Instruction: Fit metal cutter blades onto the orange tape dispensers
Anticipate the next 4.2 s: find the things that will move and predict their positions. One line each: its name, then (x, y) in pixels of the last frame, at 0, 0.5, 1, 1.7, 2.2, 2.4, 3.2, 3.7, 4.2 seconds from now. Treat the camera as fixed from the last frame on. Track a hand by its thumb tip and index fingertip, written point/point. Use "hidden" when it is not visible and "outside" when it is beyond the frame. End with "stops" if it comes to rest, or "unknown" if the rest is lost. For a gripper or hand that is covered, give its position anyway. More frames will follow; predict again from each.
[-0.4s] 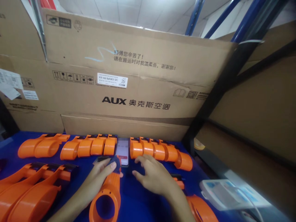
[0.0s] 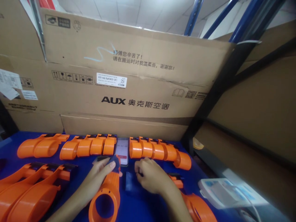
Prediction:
orange tape dispenser: (107, 193) (115, 185) (120, 180) (104, 164) (103, 163) (121, 168) (78, 201) (62, 197) (62, 197)
small black plastic clip: (138, 171) (125, 159) (123, 159) hidden hidden hidden hidden hidden hidden
left hand: (117, 159)/(122, 159) (112, 158)/(116, 153) (114, 159)/(115, 152) (113, 164)/(111, 149) (110, 163)/(106, 146) (115, 182)/(108, 146) (60, 211)/(84, 197) (53, 206)/(69, 171) (43, 143)/(55, 139)
right hand: (141, 174)/(138, 174) (126, 160)/(127, 160) (122, 163)/(122, 155) (113, 180)/(116, 153) (113, 180)/(118, 152) (129, 158)/(127, 147) (145, 148)/(130, 155) (146, 148)/(130, 157) (153, 146)/(136, 153)

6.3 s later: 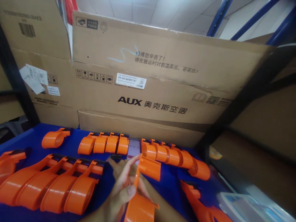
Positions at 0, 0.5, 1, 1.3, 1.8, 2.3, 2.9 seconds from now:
orange tape dispenser: (141, 197) (148, 199) (140, 197) (134, 189) (137, 190) stops
metal cutter blade: hidden hidden hidden (159, 158) (153, 159) (152, 156) (149, 155)
left hand: (133, 184)/(140, 155) (140, 199)/(146, 160) (134, 185)/(140, 159) (134, 165)/(132, 155) (136, 165)/(133, 155) (136, 165)/(132, 155) (136, 165)/(137, 165)

